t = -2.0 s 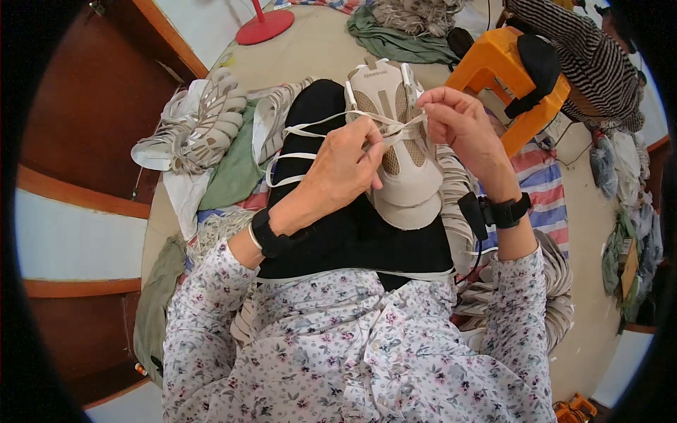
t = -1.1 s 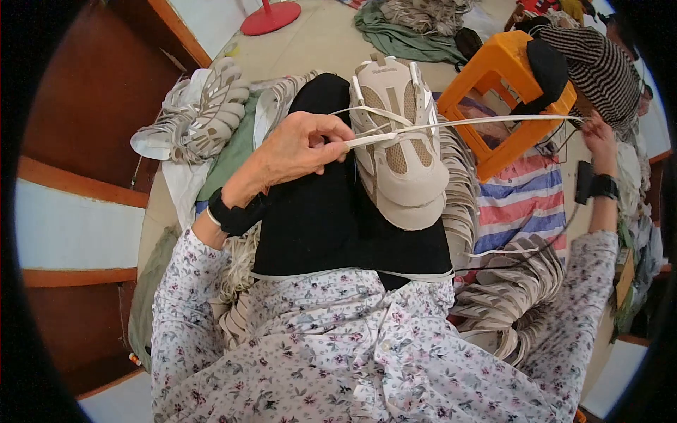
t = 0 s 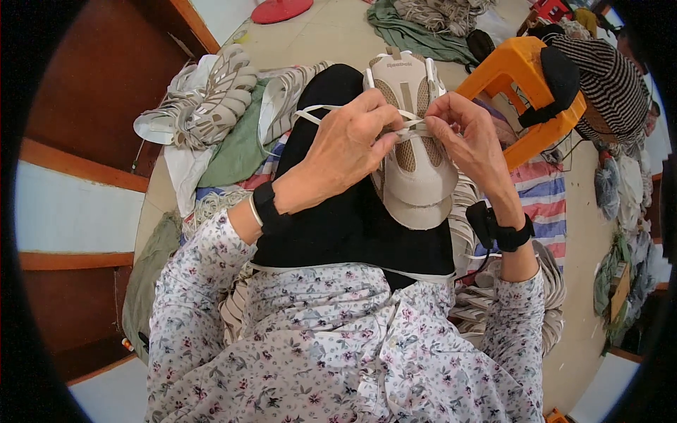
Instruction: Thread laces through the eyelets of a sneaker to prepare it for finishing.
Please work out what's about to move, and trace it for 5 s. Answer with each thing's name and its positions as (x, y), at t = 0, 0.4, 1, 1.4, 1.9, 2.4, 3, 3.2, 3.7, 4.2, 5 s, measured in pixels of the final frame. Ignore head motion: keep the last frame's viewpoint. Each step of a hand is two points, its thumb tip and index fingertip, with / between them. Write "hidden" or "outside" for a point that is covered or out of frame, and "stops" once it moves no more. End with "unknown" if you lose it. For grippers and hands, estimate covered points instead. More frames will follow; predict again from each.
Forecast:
flat cream shoelace: (410, 124) (414, 122) (411, 120) (411, 127) (407, 123) (409, 124) (397, 133) (402, 132) (404, 113) (406, 122) (403, 120)
left hand: (390, 138)/(394, 127) (398, 125)/(398, 114) (373, 104)/(367, 93) (385, 115)/(375, 141) (299, 115)/(296, 133) (217, 147)/(220, 151) (51, 201)/(54, 188) (46, 187)/(43, 173) (342, 94)/(346, 98) (369, 128)/(368, 142) (380, 125)/(376, 140)
right hand: (431, 121)/(433, 120) (431, 113)/(428, 113) (459, 107)/(453, 104) (471, 134)/(468, 129) (518, 69)/(508, 59) (556, 103)/(553, 92) (627, 253)/(631, 244) (628, 271)/(630, 263) (478, 128)/(471, 130) (445, 117)/(446, 122) (429, 107)/(428, 103)

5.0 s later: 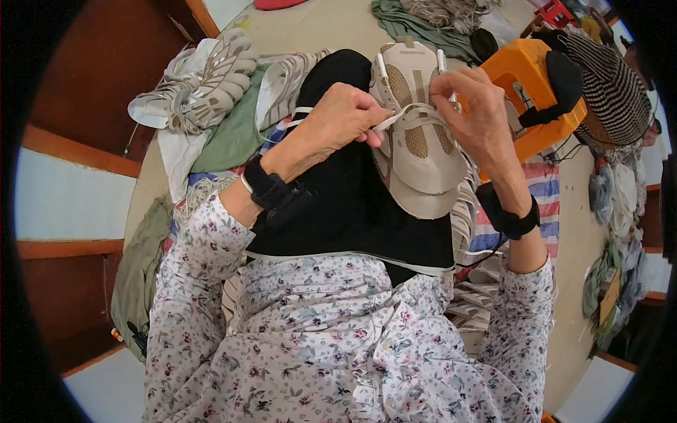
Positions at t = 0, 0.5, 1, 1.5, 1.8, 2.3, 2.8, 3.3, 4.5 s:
flat cream shoelace: (414, 110) (406, 118) (389, 123) (385, 116) (410, 111) (437, 124) (426, 128) (413, 125) (418, 115)
left hand: (390, 113)/(384, 129) (384, 106)/(378, 112) (375, 117)/(371, 124) (359, 101)/(375, 89) (364, 88)/(386, 82) (427, 93)/(429, 88) (430, 105)/(434, 95) (417, 103)/(415, 100) (166, 90)/(165, 89)
right hand: (441, 98)/(441, 94) (405, 104)/(398, 97) (393, 104)/(389, 100) (400, 106)/(396, 100) (455, 69)/(450, 58) (510, 108)/(506, 107) (443, 121)/(442, 124) (436, 122)/(439, 129) (447, 104)/(454, 99)

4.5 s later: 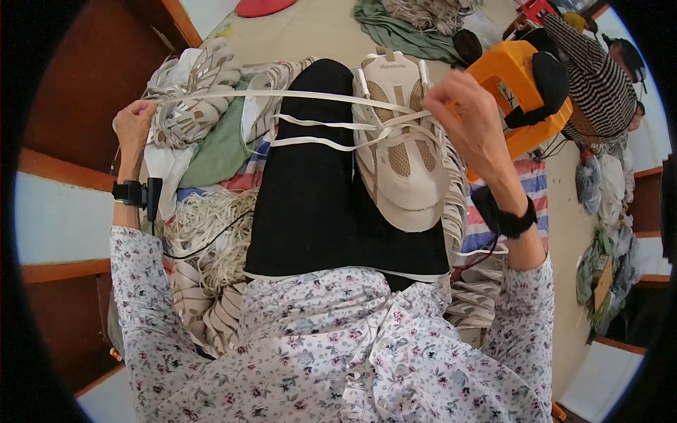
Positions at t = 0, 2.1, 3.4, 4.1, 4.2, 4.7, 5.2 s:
right hand: (431, 107)/(437, 102) (431, 110)/(432, 103) (443, 90)/(441, 92) (491, 84)/(492, 87) (499, 85)/(503, 92) (567, 121)/(569, 130) (622, 116)/(622, 130)

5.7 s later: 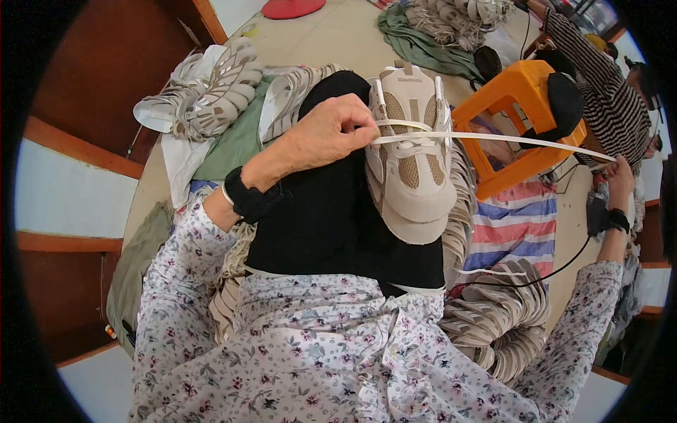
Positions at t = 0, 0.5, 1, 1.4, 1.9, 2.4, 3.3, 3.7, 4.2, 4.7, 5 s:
flat cream shoelace: (410, 135) (410, 129) (409, 128) (408, 129) (403, 131) (405, 126) (406, 131) (408, 127) (404, 157) (410, 107) (408, 123)
left hand: (375, 134)/(375, 137) (373, 121)/(368, 116) (374, 121)/(365, 134) (367, 116)/(361, 132) (373, 120)/(365, 136) (372, 119)/(365, 137) (341, 132)/(333, 148) (244, 120)/(249, 125) (61, 178)/(62, 167) (132, 89)/(139, 68) (369, 110)/(370, 119)
right hand: (617, 158)/(616, 160) (546, 140)/(545, 129) (442, 127)/(443, 122) (455, 128)/(453, 122) (429, 145)/(436, 138) (428, 133)/(437, 129) (441, 122)/(442, 124) (489, 125)/(476, 116) (627, 193)/(641, 171) (632, 244)/(633, 233) (522, 176)/(518, 165)

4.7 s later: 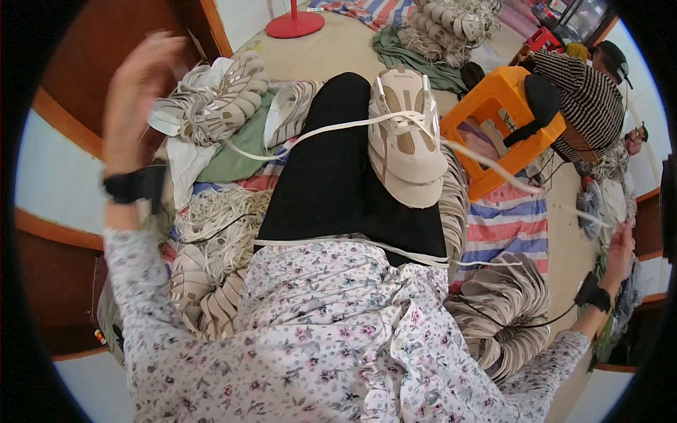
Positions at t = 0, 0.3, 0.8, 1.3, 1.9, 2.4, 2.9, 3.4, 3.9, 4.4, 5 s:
flat cream shoelace: (405, 117) (404, 119) (404, 124) (406, 123) (406, 122) (411, 124) (414, 126) (408, 130) (393, 133) (413, 122) (407, 125)
left hand: (164, 64)/(172, 48) (371, 104)/(372, 114) (380, 122)/(373, 134) (377, 115)/(370, 123) (378, 112)/(368, 115) (388, 113)/(379, 116) (390, 112)/(386, 122) (390, 117)/(385, 124) (378, 123)/(374, 131) (426, 93)/(433, 89) (296, 45)/(309, 52)
right hand: (626, 227)/(626, 217) (510, 165)/(506, 156) (457, 133)/(453, 131) (441, 122)/(438, 118) (442, 109)/(439, 107) (434, 107)/(431, 106) (439, 110)/(437, 104) (410, 113)/(409, 111) (398, 120)/(398, 116) (457, 67)/(460, 66) (476, 121)/(477, 113)

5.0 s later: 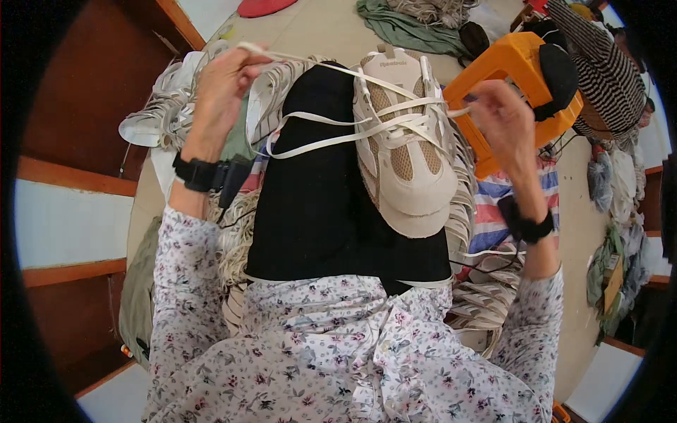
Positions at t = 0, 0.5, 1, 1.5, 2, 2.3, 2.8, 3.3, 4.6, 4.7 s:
flat cream shoelace: (398, 119) (396, 111) (405, 107) (400, 109) (405, 109) (405, 107) stops
left hand: (255, 43)/(274, 46) (231, 76)/(245, 71) (111, 127)/(117, 115) (245, 90)/(254, 81) (347, 123)/(347, 138) (347, 123)/(354, 123) (358, 97)/(352, 98) (347, 92)/(338, 110) (189, 104)/(196, 110) (165, 113)/(175, 110)
right hand: (480, 106)/(480, 97) (420, 108)/(422, 106) (430, 104)/(428, 98) (430, 99)/(433, 96) (462, 79)/(454, 77) (581, 95)/(577, 86) (476, 113)/(474, 96) (435, 96)/(438, 93) (483, 156)/(487, 158) (497, 155)/(499, 161)

